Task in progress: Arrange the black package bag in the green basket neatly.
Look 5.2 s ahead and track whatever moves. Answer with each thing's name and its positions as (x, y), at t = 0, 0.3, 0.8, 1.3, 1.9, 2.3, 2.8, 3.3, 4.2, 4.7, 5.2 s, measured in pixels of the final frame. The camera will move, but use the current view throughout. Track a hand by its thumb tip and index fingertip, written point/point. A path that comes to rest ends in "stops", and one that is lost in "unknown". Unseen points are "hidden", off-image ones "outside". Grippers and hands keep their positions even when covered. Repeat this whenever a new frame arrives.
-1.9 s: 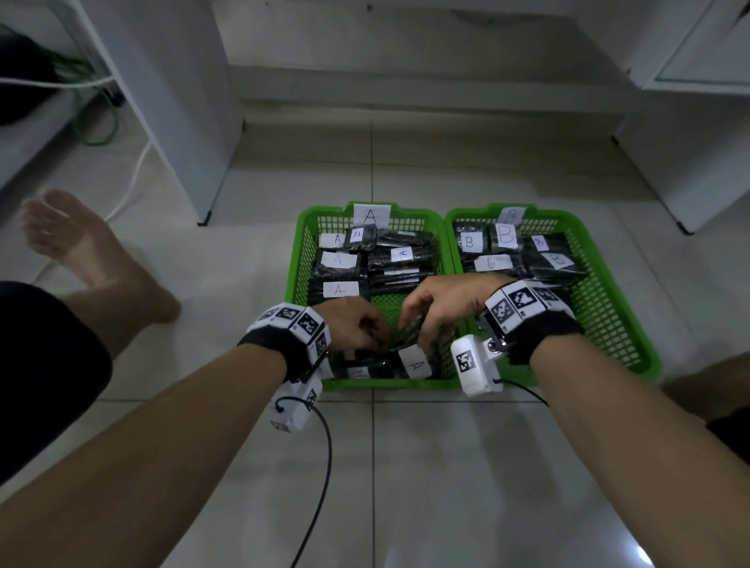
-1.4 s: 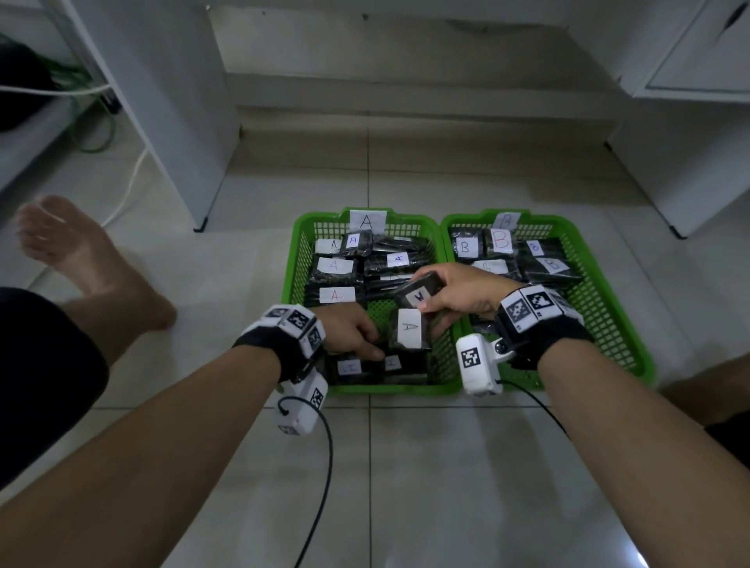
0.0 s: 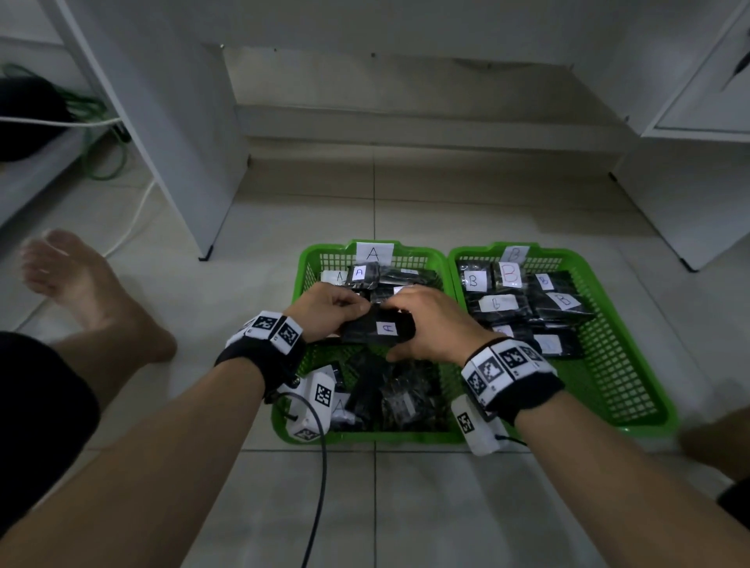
long black package with small label: (377, 327) (404, 276) (394, 275) (393, 272) (401, 273) stops
small black package labeled A: hidden hidden hidden hidden hidden (401, 317) (323, 290) (333, 276) stops
small shiny black packet: (407, 398) (407, 398) (407, 398) (407, 398) (407, 398) (407, 398) (380, 400) (379, 350) (400, 338) (396, 354) (408, 358)
left hand: (365, 304)/(369, 307) (360, 283)/(367, 262) (370, 311)/(371, 286) (364, 310)/(366, 280) (379, 371)/(388, 362) (381, 329)/(383, 323) (308, 271)/(318, 268) (322, 283)/(329, 265) (350, 288)/(345, 290) (358, 334)/(366, 334) (345, 339)/(349, 344)
right hand: (387, 359)/(384, 316) (415, 302)/(422, 268) (406, 293)/(410, 270) (404, 286)/(411, 270) (419, 377)/(416, 370) (420, 333)/(397, 302) (389, 405)/(390, 380) (391, 349)/(387, 343) (417, 331)/(413, 326) (408, 374)/(409, 340) (415, 354)/(430, 347)

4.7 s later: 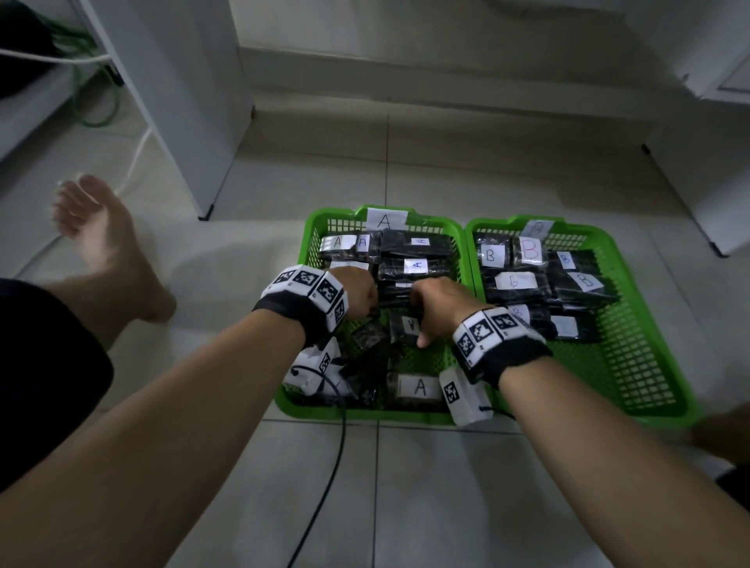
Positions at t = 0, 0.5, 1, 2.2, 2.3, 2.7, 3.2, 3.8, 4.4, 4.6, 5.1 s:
glossy brownish package labeled A: (417, 388) (417, 388) (417, 388) (417, 388) (417, 388) (419, 391) (422, 305) (398, 280) (340, 287) (331, 292) (341, 296)
small shiny black packet: (405, 329) (417, 334) hidden hidden hidden hidden hidden (421, 328) stops
left hand: (365, 306)/(374, 307) (352, 310)/(356, 316) (353, 313)/(363, 317) (353, 314)/(349, 320) (353, 314)/(350, 321) (366, 313)/(378, 318) (363, 342)/(357, 353) (365, 279)/(380, 280) (304, 245)/(311, 251) (306, 256)/(316, 260) (318, 281)/(331, 273)
right hand: (416, 350)/(419, 315) (425, 330)/(440, 323) (427, 354)/(418, 312) (422, 330)/(411, 304) (421, 329)/(413, 306) (422, 392)/(421, 375) (440, 297)/(438, 303) (410, 258)/(410, 272) (344, 313)/(349, 273) (345, 317)/(346, 280) (372, 309)/(368, 291)

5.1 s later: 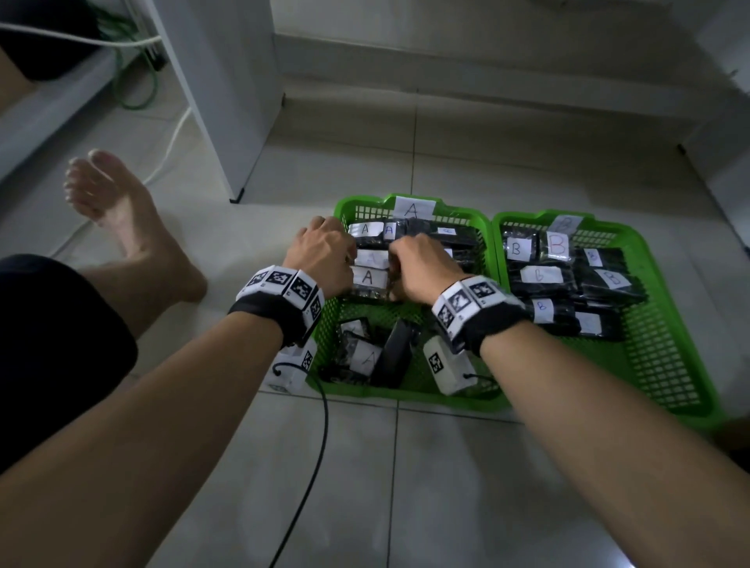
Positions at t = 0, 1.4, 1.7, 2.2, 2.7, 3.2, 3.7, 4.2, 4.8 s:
narrow black package with small label: (395, 351) (411, 304) (412, 305) (392, 282) (370, 257) stops
wide black package with large A label: (363, 358) (363, 358) (363, 358) (363, 358) (363, 358) (371, 368) (392, 264) (385, 220) (389, 221)
small black package labeled A: hidden hidden hidden hidden hidden hidden (461, 266) (473, 250) (452, 271)
left hand: (347, 266)/(360, 259) (351, 250)/(366, 243) (362, 287)/(372, 283) (347, 266)/(368, 267) (347, 242)/(363, 246) (357, 360)/(365, 340) (377, 254)/(388, 247) (373, 208)/(379, 200) (383, 238)/(392, 214)
right hand: (397, 296)/(394, 278) (395, 266)/(392, 261) (405, 300)/(434, 285) (394, 293)/(405, 281) (381, 286)/(383, 267) (401, 367)/(414, 354) (468, 274)/(464, 264) (479, 257)/(484, 230) (451, 290)/(452, 258)

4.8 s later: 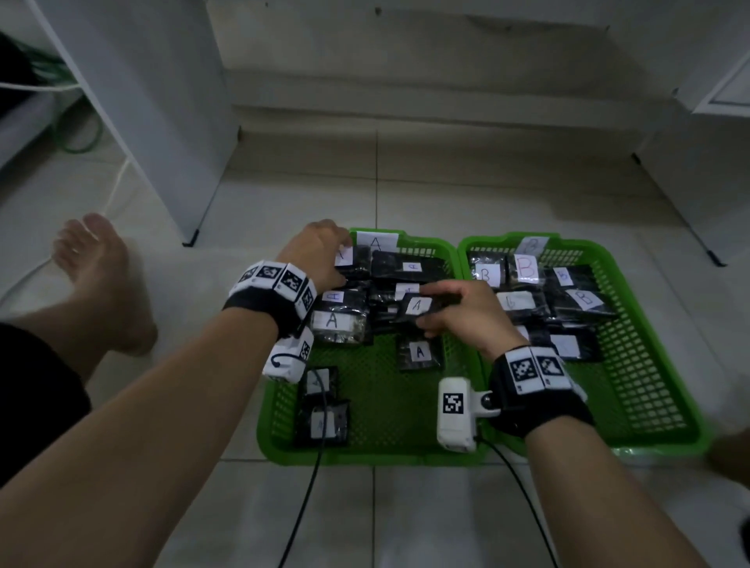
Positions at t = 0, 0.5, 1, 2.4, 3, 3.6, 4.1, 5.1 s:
small black package labeled A: (418, 307) hidden hidden (401, 321) hidden hidden hidden (424, 340)
small black package with white label: (323, 424) hidden hidden (316, 425) (367, 321) (371, 327) (373, 328) (382, 346)
left hand: (344, 276)/(352, 249) (367, 339)/(384, 344) (372, 348)/(390, 350) (318, 426)/(312, 400) (362, 315)/(357, 314) (363, 315)/(373, 309) (367, 319)/(369, 289) (341, 303)/(335, 284)
right hand: (419, 329)/(418, 293) (425, 354)/(416, 332) (413, 350)/(409, 339) (426, 329)/(426, 322) (430, 327)/(424, 321) (382, 343)/(364, 298) (376, 353)/(372, 304) (451, 316)/(463, 289)

